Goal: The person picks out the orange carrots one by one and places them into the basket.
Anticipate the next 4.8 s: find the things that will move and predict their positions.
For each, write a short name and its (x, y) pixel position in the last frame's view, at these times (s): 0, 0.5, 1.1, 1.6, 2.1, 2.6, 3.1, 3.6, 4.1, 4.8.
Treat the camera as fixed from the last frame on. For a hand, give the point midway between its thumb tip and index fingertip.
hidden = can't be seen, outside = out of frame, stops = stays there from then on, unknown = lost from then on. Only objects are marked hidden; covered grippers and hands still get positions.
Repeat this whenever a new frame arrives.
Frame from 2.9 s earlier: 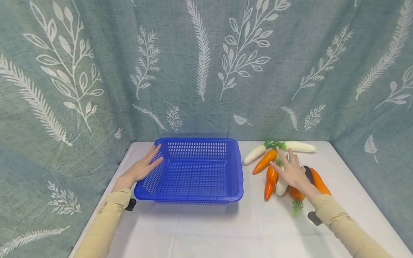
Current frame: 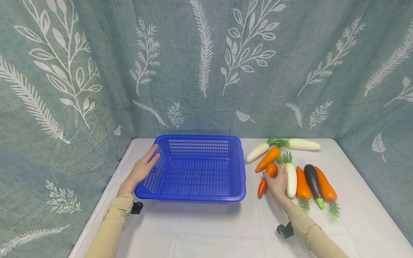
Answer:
dark orange carrot: (266, 180) (266, 179) (267, 179) (267, 179) (268, 178) (269, 176) (271, 173) (273, 169) (273, 166) (267, 165)
right hand: (260, 167) (260, 167) (260, 167) (261, 167) (263, 165) (264, 163) (266, 160) (269, 156) (270, 153) (264, 152)

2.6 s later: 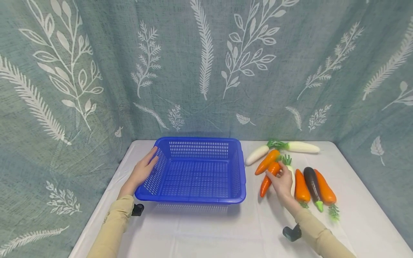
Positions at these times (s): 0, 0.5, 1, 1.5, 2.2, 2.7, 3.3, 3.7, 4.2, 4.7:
dark orange carrot: (268, 178) (270, 175) (272, 171) (273, 169) (267, 168) (259, 164) (245, 164) (236, 163) (226, 164) (216, 164)
right hand: (264, 166) (266, 163) (269, 158) (270, 156) (264, 155) (256, 152) (242, 152) (232, 151) (223, 151) (213, 152)

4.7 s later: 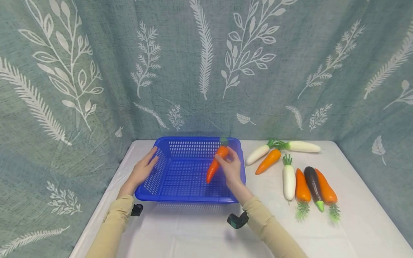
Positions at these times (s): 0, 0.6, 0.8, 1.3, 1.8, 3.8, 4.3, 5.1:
dark orange carrot: (216, 163) (206, 165) (203, 165) (198, 170) (197, 176) (193, 180) (180, 179) (180, 179)
right hand: (213, 151) (202, 153) (199, 154) (192, 159) (189, 164) (190, 172) (184, 176) (184, 174)

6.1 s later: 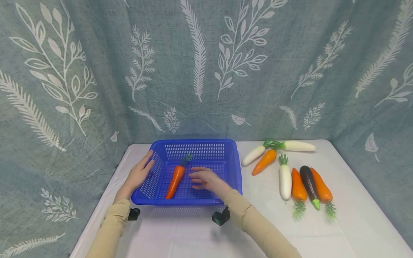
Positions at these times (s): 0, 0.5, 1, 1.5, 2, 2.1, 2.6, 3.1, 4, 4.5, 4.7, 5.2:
right hand: (183, 172) (184, 170) (192, 168) (198, 168) (207, 164) (210, 162) (223, 156) (238, 153) (258, 151) (259, 157) stops

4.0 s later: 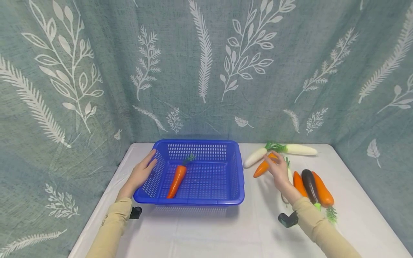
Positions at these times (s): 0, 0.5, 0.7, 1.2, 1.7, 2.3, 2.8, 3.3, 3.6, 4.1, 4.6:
right hand: (260, 154) (262, 159) (261, 159) (260, 158) (257, 158) (255, 160) stops

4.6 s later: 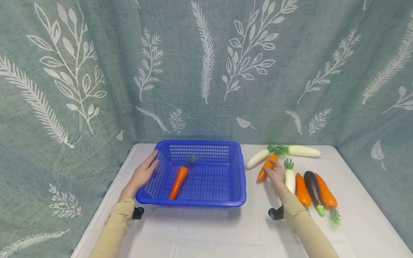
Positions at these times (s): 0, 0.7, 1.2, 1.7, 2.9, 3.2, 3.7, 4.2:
light orange carrot: (268, 168) (269, 166) (267, 162) (266, 159) (255, 155) (247, 156) (236, 158) (225, 161)
right hand: (258, 164) (260, 162) (260, 158) (258, 155) (248, 151) (241, 151) (231, 153) (219, 156)

